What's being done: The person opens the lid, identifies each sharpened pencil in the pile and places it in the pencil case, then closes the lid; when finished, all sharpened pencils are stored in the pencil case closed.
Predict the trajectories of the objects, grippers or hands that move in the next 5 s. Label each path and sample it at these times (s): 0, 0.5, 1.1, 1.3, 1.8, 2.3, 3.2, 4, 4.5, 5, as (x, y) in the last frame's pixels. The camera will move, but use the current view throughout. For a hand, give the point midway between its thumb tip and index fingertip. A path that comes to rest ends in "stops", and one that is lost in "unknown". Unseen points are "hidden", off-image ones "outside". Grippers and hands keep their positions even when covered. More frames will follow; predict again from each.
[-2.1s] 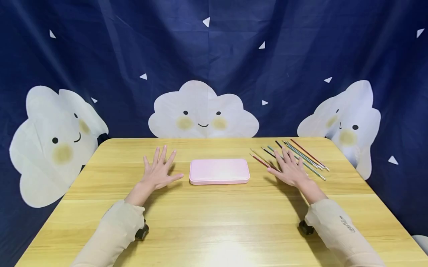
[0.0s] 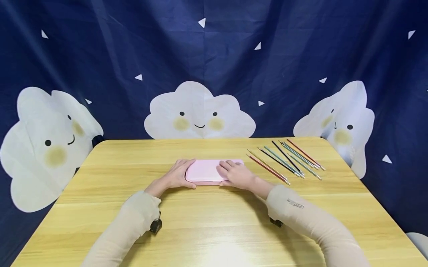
pink pencil case: (213, 172) (215, 167) (216, 163) stops
red pencil: (269, 170) (269, 170) (269, 170) (269, 170) (269, 170) (269, 170) (258, 165) (230, 162) (214, 170) hidden
right hand: (217, 176) (240, 150) (238, 150) (240, 155) (241, 171) (250, 168) (262, 168) (235, 164) (218, 169) (215, 172)

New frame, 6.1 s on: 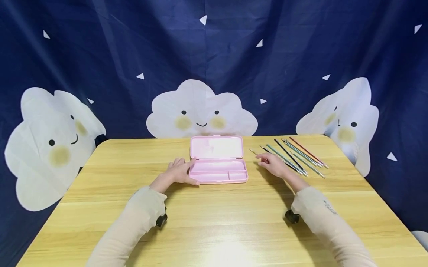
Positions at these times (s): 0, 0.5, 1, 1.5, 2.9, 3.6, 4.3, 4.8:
yellow pencil: (255, 153) (266, 161) (264, 157) (246, 155) (214, 170) stops
dark blue pencil: (267, 151) (267, 151) (267, 151) (267, 151) (267, 151) (267, 151) (273, 154) (272, 158)
right hand: (257, 161) (269, 164) (269, 161) (253, 160) (221, 168) (245, 160) (275, 157) (277, 161)

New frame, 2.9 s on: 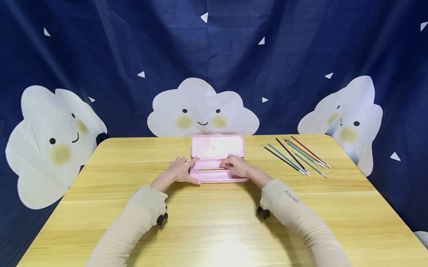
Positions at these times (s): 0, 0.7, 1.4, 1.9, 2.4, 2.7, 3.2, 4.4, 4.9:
dark blue pencil: (283, 159) (283, 159) (274, 154) (274, 157) (264, 151) (249, 153) (224, 161) (219, 168) (219, 168)
right hand: (222, 167) (246, 159) (276, 156) (278, 161) (265, 153) (252, 154) (229, 161) (232, 159) (258, 156)

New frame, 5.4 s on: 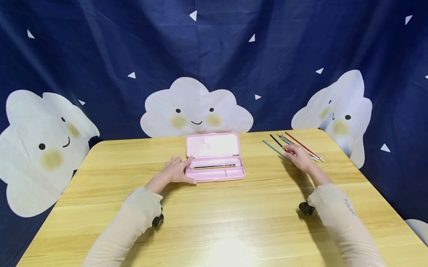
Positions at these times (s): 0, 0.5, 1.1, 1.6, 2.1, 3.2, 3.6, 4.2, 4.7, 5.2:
light teal pencil: (303, 159) (303, 159) (300, 159) (276, 149) (242, 155) (211, 165) stops
right hand: (284, 151) (305, 158) (303, 161) (281, 153) (248, 158) (217, 164) (228, 158) (263, 149) (289, 148) (296, 152)

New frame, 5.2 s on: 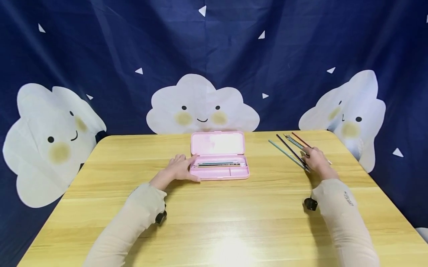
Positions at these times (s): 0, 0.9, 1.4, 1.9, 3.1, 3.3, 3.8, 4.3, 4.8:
light teal pencil: (297, 145) (299, 152) (281, 148) (238, 154) (218, 161) stops
right hand: (303, 153) (306, 157) (286, 150) (247, 155) (235, 154) (247, 151) (281, 147) (306, 151) (310, 157)

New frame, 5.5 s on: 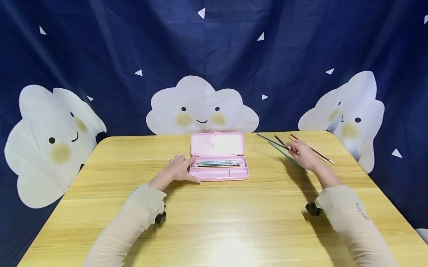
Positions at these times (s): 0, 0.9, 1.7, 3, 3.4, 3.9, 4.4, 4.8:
dark blue pencil: (276, 143) (214, 159) stops
yellow pencil: (314, 154) (314, 154) (314, 154) hidden (275, 148) (230, 157) (208, 160) (204, 163)
right hand: (285, 149) (228, 159) (258, 150) unknown

